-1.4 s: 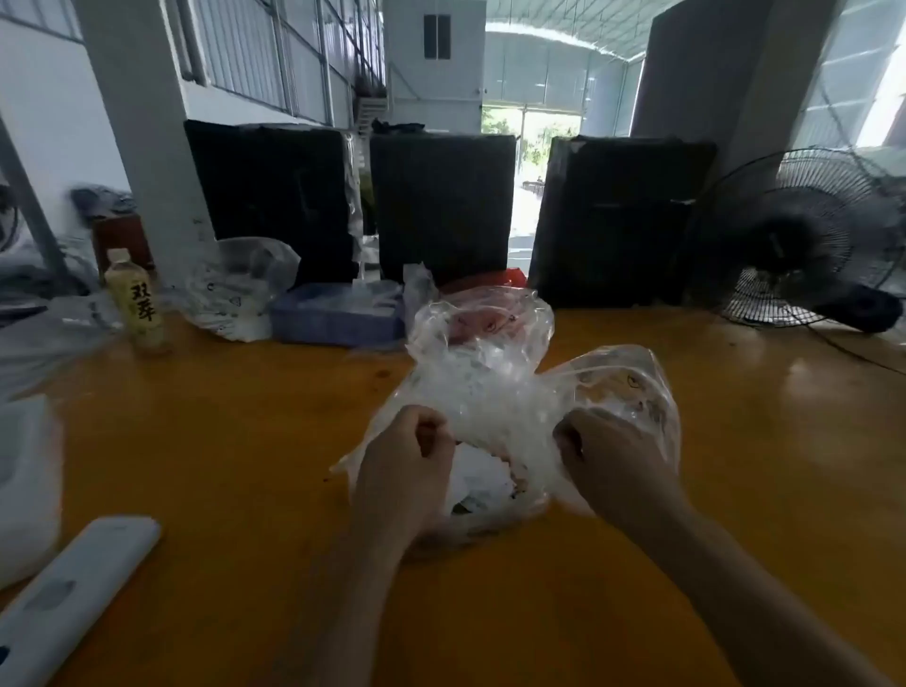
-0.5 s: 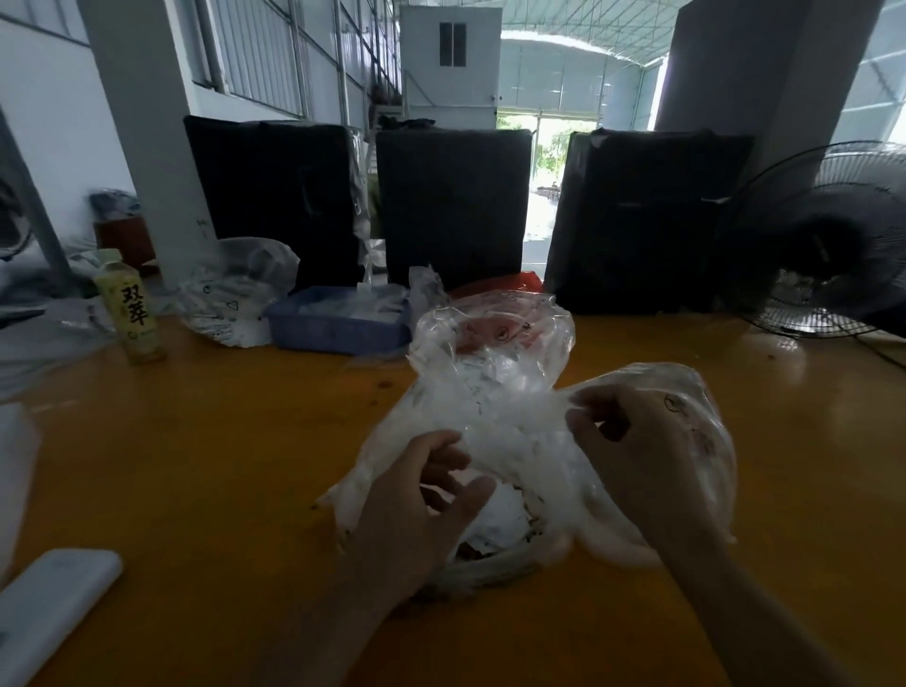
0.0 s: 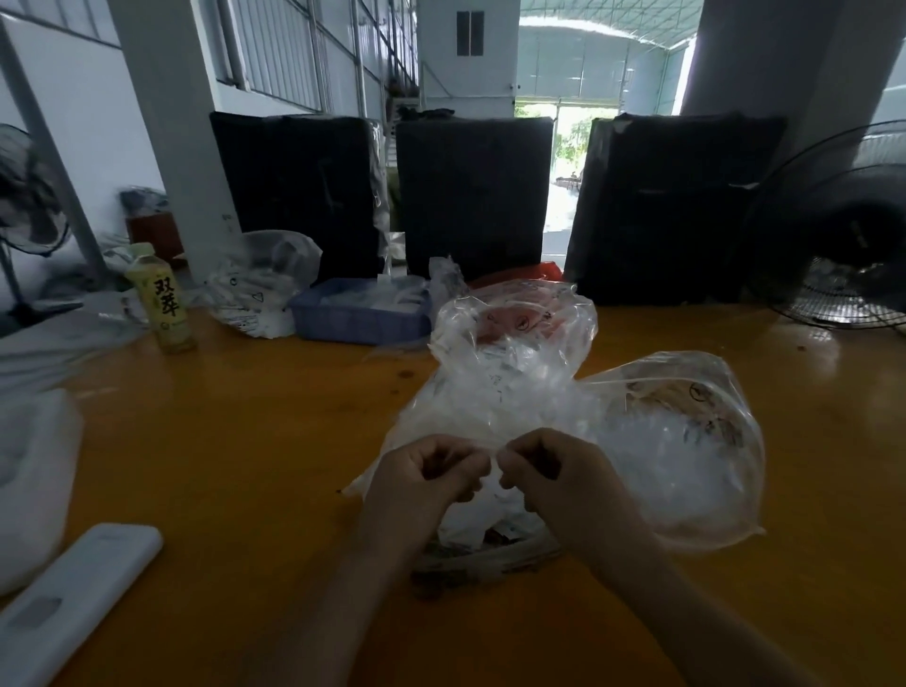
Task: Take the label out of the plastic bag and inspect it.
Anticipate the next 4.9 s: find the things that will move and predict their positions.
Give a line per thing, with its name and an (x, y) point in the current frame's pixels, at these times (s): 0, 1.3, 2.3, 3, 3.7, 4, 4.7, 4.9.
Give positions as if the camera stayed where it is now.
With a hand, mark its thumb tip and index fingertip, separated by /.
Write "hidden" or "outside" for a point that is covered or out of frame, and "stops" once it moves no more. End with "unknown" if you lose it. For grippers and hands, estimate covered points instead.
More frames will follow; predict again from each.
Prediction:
small clear plastic bag: (494, 460) (434, 446) (452, 445) (486, 446) (500, 446) (500, 457) (483, 480) (492, 477)
white printed label: hidden hidden (514, 436) (533, 416) (530, 434) (521, 455) (488, 480) (495, 473)
left hand: (482, 453)/(488, 457) (442, 427)/(439, 424) (442, 422)/(457, 420) (470, 444)/(478, 432) (489, 450)/(487, 434) (480, 452)/(485, 445) (486, 454)/(486, 442) (491, 453)/(490, 442)
right hand: (504, 450)/(503, 464) (478, 515)/(458, 468) (536, 440)/(534, 466) (554, 419)/(548, 408) (550, 428)/(539, 420) (546, 439)/(531, 436) (502, 457)/(501, 451) (513, 461)/(513, 444)

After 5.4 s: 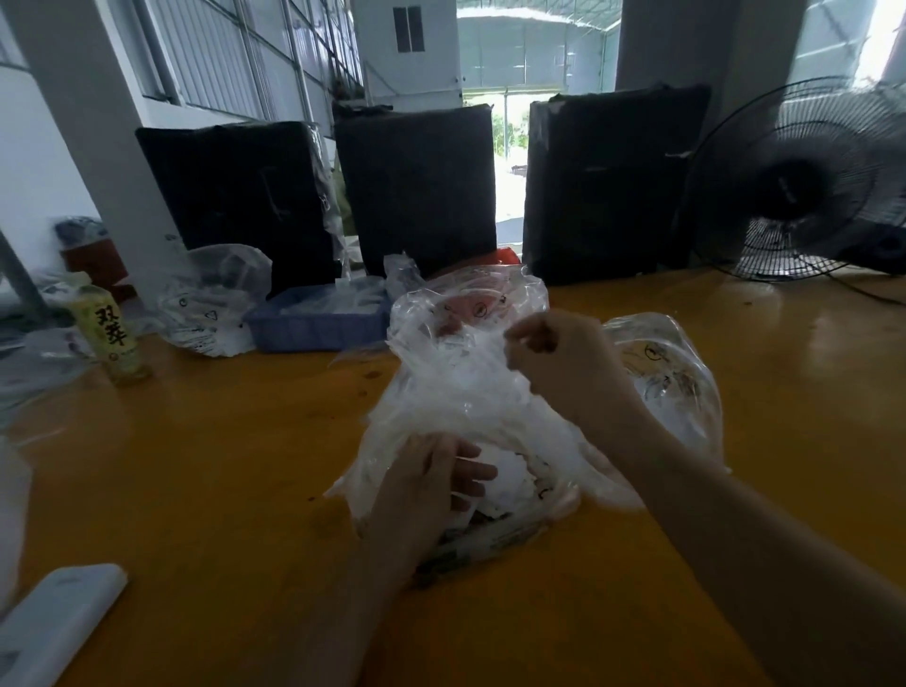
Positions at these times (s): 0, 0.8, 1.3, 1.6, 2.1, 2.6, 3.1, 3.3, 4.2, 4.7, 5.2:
small clear plastic bag: hidden hidden hidden hidden (502, 406) (455, 448) (448, 449) (435, 448) (447, 436) (450, 438) (460, 437)
white printed label: hidden hidden hidden hidden hidden hidden hidden hidden (496, 408) (536, 391) (508, 408)
left hand: (448, 438)/(477, 457) (453, 452)/(463, 442) (452, 447)/(464, 441) (456, 451)/(466, 444) (480, 433)/(465, 407) (436, 424)/(452, 434) (437, 436)/(431, 433) (431, 438)/(421, 421) (430, 437)/(435, 427) (437, 441)/(436, 430) (444, 442)/(442, 427)
right hand: (504, 346)/(504, 340) (514, 411)/(504, 400) (595, 426)/(602, 416) (608, 410)/(609, 416) (530, 386)/(528, 388) (466, 440)/(468, 438) (483, 456)/(465, 437) (481, 500)/(467, 476) (506, 407)/(502, 426) (516, 399)/(511, 401) (499, 411)/(496, 384)

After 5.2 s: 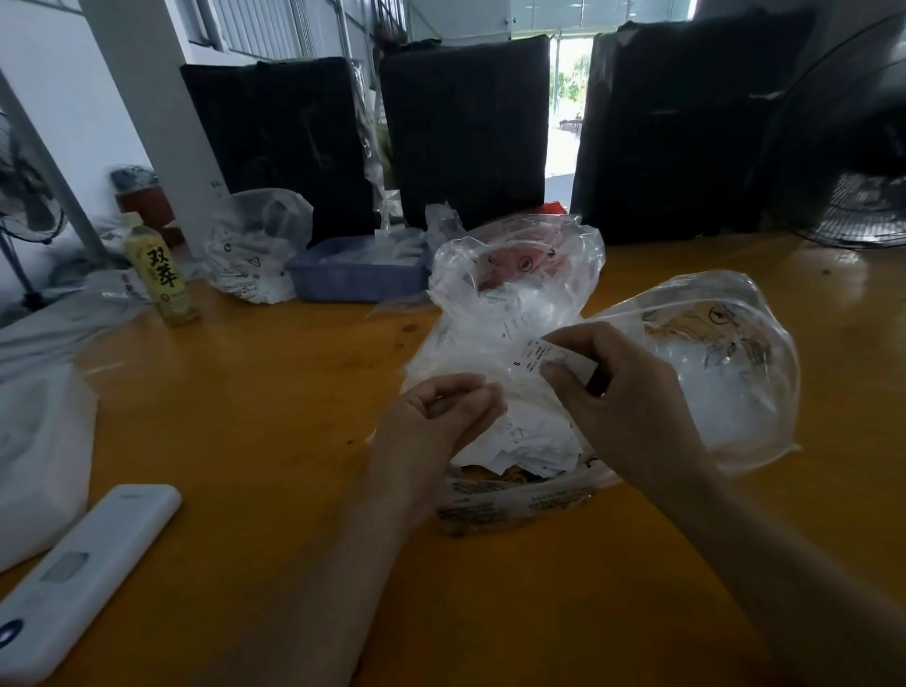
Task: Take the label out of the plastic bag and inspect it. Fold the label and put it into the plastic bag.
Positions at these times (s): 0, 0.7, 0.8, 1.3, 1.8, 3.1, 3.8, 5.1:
small clear plastic bag: (503, 390) (502, 387) (501, 388) (503, 398) (494, 417) (515, 275) hidden hidden
white printed label: (558, 361) (552, 367) (547, 369) (527, 390) (491, 424) (514, 271) (512, 300) (512, 300)
left hand: (486, 392)/(483, 379) (489, 391)/(483, 379) (488, 391)/(484, 380) (490, 390)/(487, 379) (491, 383)/(491, 376) (439, 371)/(476, 383) (439, 373)/(482, 386) (468, 383)/(465, 376)
right hand: (546, 364)/(545, 336) (543, 366)/(563, 327) (536, 371)/(553, 336) (536, 386)/(527, 365) (524, 390)/(522, 385) (543, 274)/(539, 274) (676, 354)/(679, 387) (500, 447)/(479, 424)

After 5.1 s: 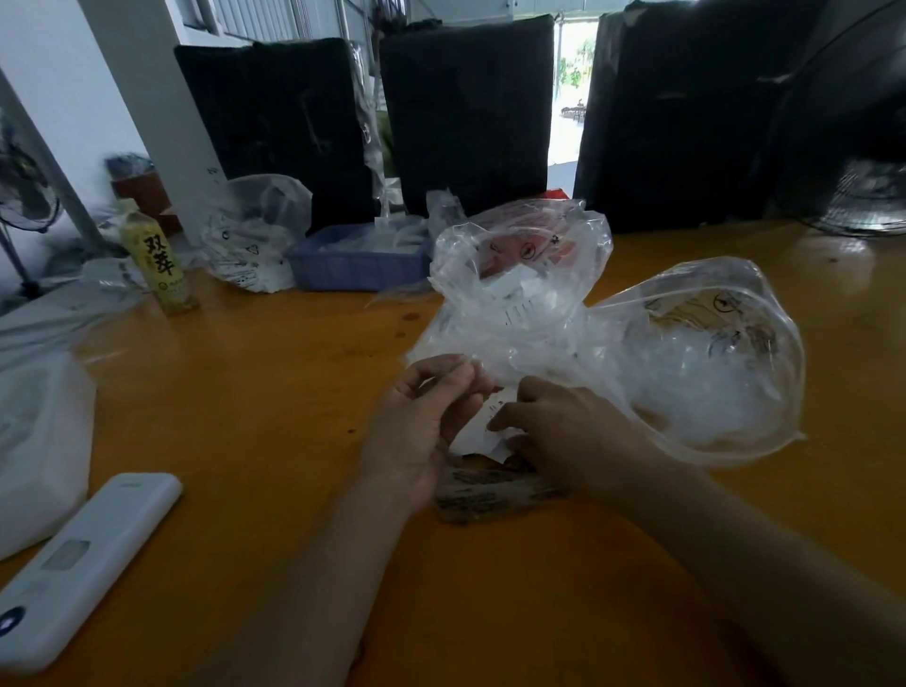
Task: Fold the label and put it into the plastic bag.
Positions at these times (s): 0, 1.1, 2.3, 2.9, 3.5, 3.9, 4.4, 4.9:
small clear plastic bag: (478, 381) (479, 379) (500, 380) (495, 378) (487, 375) (490, 385) (478, 392) (535, 251)
white printed label: hidden (526, 368) (514, 372) (542, 338) (525, 358) (512, 376) (479, 392) (536, 247)
left hand: (470, 371)/(468, 364) (468, 371)/(462, 367) (485, 370)/(486, 372) (482, 378)/(478, 367) (471, 366)/(476, 360) (485, 372)/(484, 364) (481, 373)/(480, 365) (435, 345)/(474, 359)
right hand: (502, 436)/(481, 413) (555, 355)/(558, 351) (523, 357)/(517, 359) (548, 345)/(548, 338) (535, 362)/(538, 352) (523, 379)/(521, 378) (502, 379)/(503, 376) (534, 283)/(537, 264)

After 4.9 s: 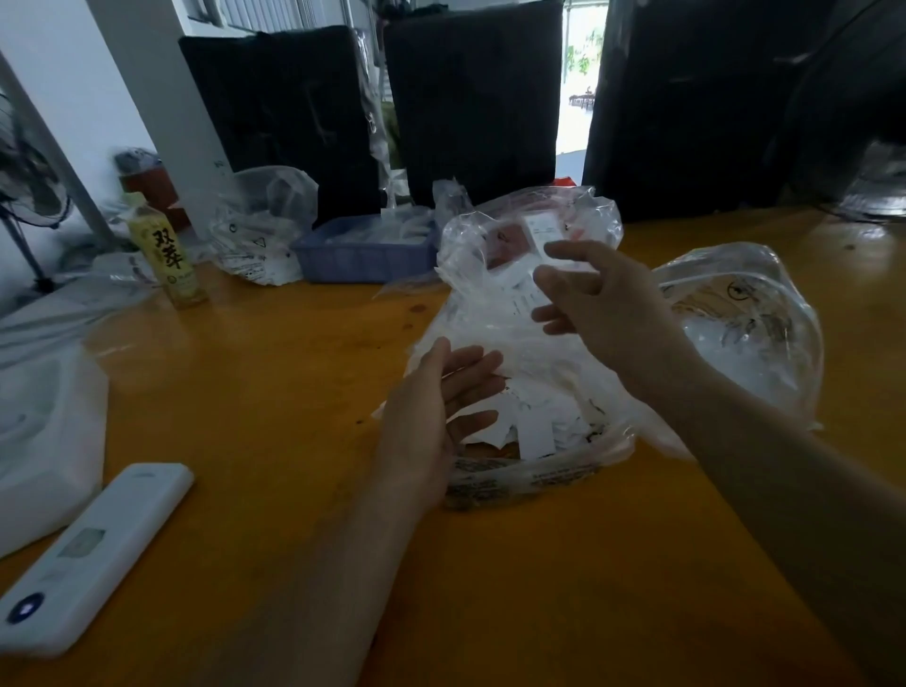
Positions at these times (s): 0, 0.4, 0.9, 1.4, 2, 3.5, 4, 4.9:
white printed label: (545, 234) (542, 265) stops
small clear plastic bag: hidden hidden hidden hidden (621, 313) (479, 369) (488, 360) (513, 376)
white printed label: hidden hidden hidden hidden hidden hidden (549, 332) (538, 346)
left hand: (443, 335)/(482, 349) (440, 337)/(481, 355) (438, 338)/(481, 355) (437, 339)/(480, 357) (442, 337)/(485, 357) (469, 346)/(484, 344) (471, 348)/(481, 349) (521, 373)/(519, 357)
right hand: (543, 270)/(546, 251) (660, 309)/(652, 323) (676, 339)/(679, 360) (636, 347)/(665, 371) (631, 296)/(630, 325) (508, 383)/(508, 395) (559, 329)/(558, 332) (551, 340)/(557, 332)

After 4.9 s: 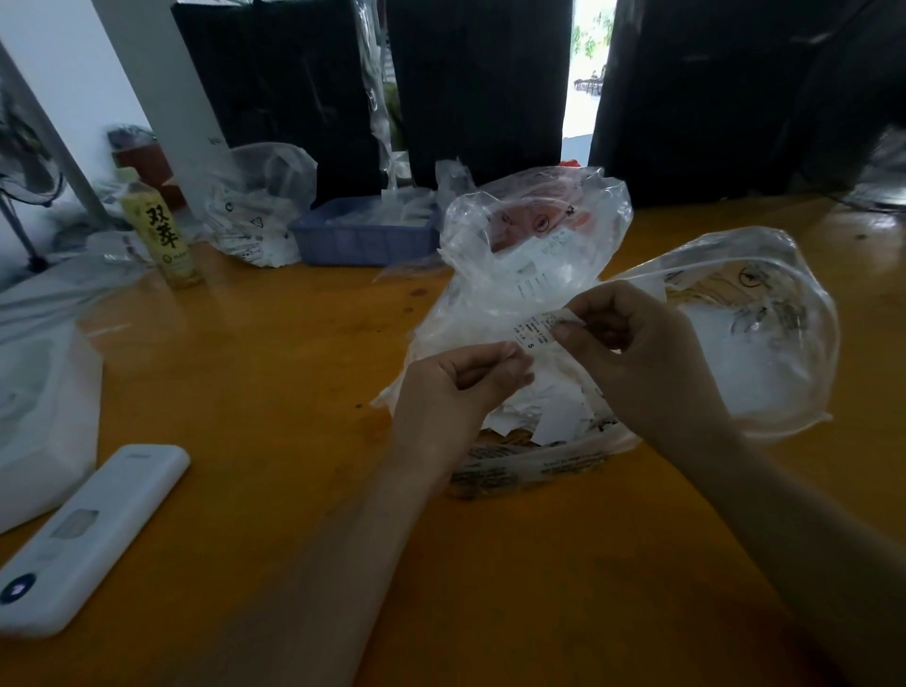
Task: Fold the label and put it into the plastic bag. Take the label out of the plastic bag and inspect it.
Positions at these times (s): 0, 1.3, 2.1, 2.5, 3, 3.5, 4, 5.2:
small clear plastic bag: (518, 361) (517, 371) (512, 387) (552, 225) hidden hidden hidden hidden
white printed label: (545, 330) (533, 360) (510, 395) (555, 221) (542, 255) stops
left hand: (527, 358)/(524, 342) (513, 355)/(517, 344) (514, 349)/(527, 340) (463, 324)/(496, 330) (452, 330)/(497, 342) (456, 328)/(504, 347) (533, 350)/(520, 341) (501, 350)/(505, 357)
right hand: (558, 324)/(564, 316) (551, 338)/(550, 312) (528, 364)/(525, 355) (581, 233)/(576, 236) (688, 286)/(687, 312) (678, 319)/(691, 343) (537, 329)/(545, 327) (548, 321)/(546, 349)

